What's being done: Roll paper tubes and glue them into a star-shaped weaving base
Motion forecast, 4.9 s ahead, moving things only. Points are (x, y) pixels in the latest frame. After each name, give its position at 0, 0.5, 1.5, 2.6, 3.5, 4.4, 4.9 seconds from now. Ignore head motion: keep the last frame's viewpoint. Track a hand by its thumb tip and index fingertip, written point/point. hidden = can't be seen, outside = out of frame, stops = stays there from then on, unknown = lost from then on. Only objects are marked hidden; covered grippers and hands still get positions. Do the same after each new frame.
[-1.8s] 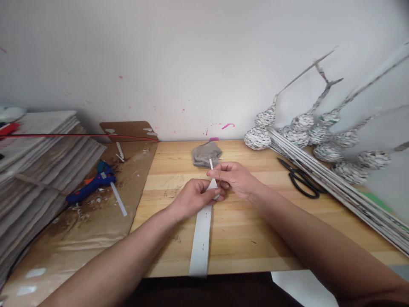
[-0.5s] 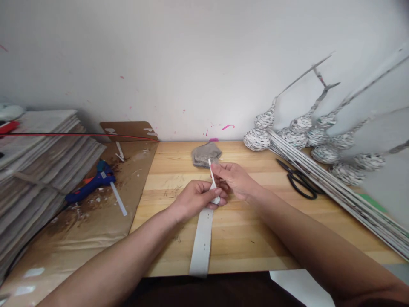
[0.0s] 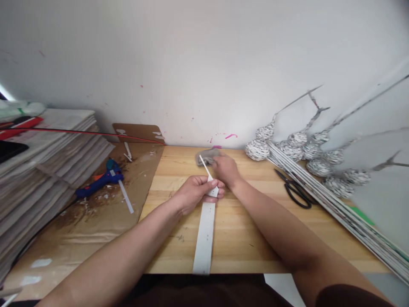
left hand: (220, 181)/(223, 186) (223, 183)/(224, 189) (225, 189)/(226, 195) (225, 191)/(227, 195) stops
right hand: (211, 160)/(209, 163) (213, 171)/(204, 175) (212, 173)/(213, 177) (211, 179)/(210, 183) (212, 177)/(217, 178) (211, 178)/(214, 182) (214, 172)/(214, 178)

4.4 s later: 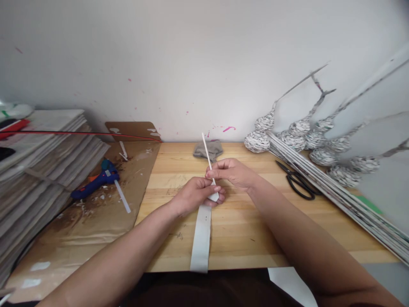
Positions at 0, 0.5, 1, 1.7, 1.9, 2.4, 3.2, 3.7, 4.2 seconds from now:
white paper strip with rolled tube end: (205, 211) (207, 211) (213, 197) (215, 198) (216, 199) (215, 198) (215, 197) (212, 193) (209, 190)
left hand: (224, 188)/(226, 194) (224, 186)/(226, 193) (223, 185)/(226, 192) (225, 188)/(227, 195) (225, 187)/(227, 195) (225, 187)/(228, 194) (224, 186)/(227, 192) (221, 181)/(225, 188) (218, 179)/(217, 190)
right hand: (207, 174)/(210, 178) (209, 168)/(210, 173) (208, 176)/(209, 179) (208, 176)/(209, 179) (209, 170)/(209, 174) (209, 170)/(215, 173) (215, 154)/(215, 164) (213, 158)/(213, 163) (201, 168)/(206, 173)

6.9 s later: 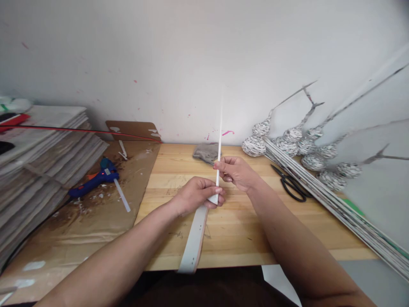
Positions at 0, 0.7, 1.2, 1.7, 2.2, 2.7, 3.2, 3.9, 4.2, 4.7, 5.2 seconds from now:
white paper strip with rolled tube end: (214, 199) (214, 197) (214, 197) (216, 199) (216, 200) (215, 198) (210, 184) (214, 180) (213, 179) (211, 173) (213, 175)
left hand: (225, 189)/(225, 196) (225, 187)/(225, 192) (224, 187)/(224, 193) (225, 188)/(227, 195) (227, 191)/(228, 197) (227, 189)/(226, 197) (218, 175)/(220, 179) (221, 185)/(221, 192) (220, 185)/(220, 193) (215, 179)/(213, 189) (218, 181)/(217, 192)
right hand: (216, 163)/(218, 170) (214, 165)/(211, 171) (212, 169)/(217, 174) (216, 165)/(210, 171) (214, 169)/(214, 175) (217, 162)/(217, 170) (203, 154)/(204, 157) (215, 145)/(210, 150) (210, 147)/(218, 153) (209, 136)/(217, 148) (215, 132)/(221, 145)

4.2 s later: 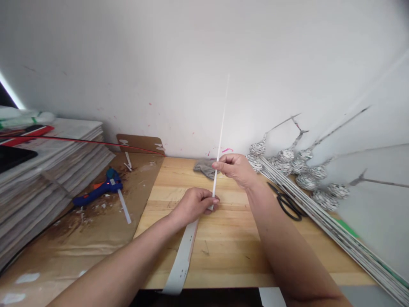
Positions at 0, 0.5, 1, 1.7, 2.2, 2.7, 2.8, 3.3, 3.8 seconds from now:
white paper strip with rolled tube end: (213, 194) (212, 188) (214, 190) (212, 189) (211, 188) (213, 192) (212, 191) (210, 186) (208, 182)
left hand: (220, 200)/(219, 207) (216, 194)/(213, 204) (218, 196)/(216, 207) (220, 193)/(219, 200) (218, 191)/(218, 199) (220, 195)/(222, 200) (219, 194)/(221, 201) (216, 190)/(217, 195) (210, 187)/(211, 194)
right hand: (212, 164)/(219, 169) (212, 154)/(218, 164) (217, 151)/(221, 163) (212, 160)/(213, 166) (211, 154)/(216, 166) (206, 164)/(209, 170) (205, 163)/(210, 169) (203, 165)/(213, 172) (207, 155)/(219, 170)

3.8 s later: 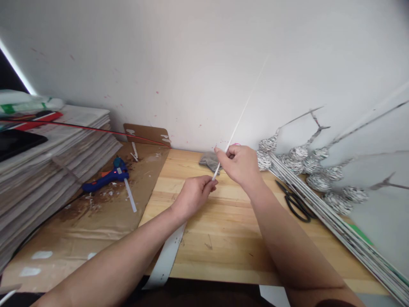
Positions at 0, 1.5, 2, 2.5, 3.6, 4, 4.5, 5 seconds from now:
white paper strip with rolled tube end: (215, 177) (215, 178) (213, 176) (202, 170) (210, 181) (212, 182) (211, 183) (207, 182)
left hand: (216, 182)/(217, 189) (221, 182)/(224, 187) (220, 181)/(220, 187) (205, 163)/(208, 166) (213, 175)/(211, 175) (213, 175)/(213, 177) (213, 177)/(212, 178) (210, 175)/(210, 178)
right hand: (215, 149)/(226, 165) (208, 162)/(215, 168) (205, 161)/(217, 170) (204, 161)/(206, 166) (212, 178)/(213, 180) (213, 177)/(214, 179) (211, 178)/(211, 176) (210, 179)/(209, 176)

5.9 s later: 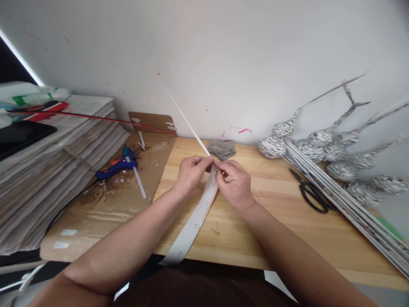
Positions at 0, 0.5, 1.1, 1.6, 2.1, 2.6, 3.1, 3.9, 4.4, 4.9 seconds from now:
white paper strip with rolled tube end: (213, 168) (212, 166) (213, 168) (211, 169) (210, 168) (212, 172) (216, 170) (224, 165) (225, 166) (227, 171)
left hand: (214, 157)/(215, 166) (214, 154)/(212, 161) (213, 157)/(212, 163) (212, 158)/(208, 161) (214, 156)/(207, 162) (219, 161)/(215, 166) (213, 153)/(216, 164) (223, 168)/(223, 166) (220, 170)/(222, 173) (228, 179)/(225, 178)
right hand: (220, 171)/(211, 163) (217, 166)/(217, 161) (216, 167)/(217, 168) (214, 172)/(213, 169) (211, 171)/(211, 174) (216, 169)/(216, 172) (217, 168)/(220, 174) (225, 165)/(226, 165) (227, 164)/(228, 164) (225, 173)/(224, 172)

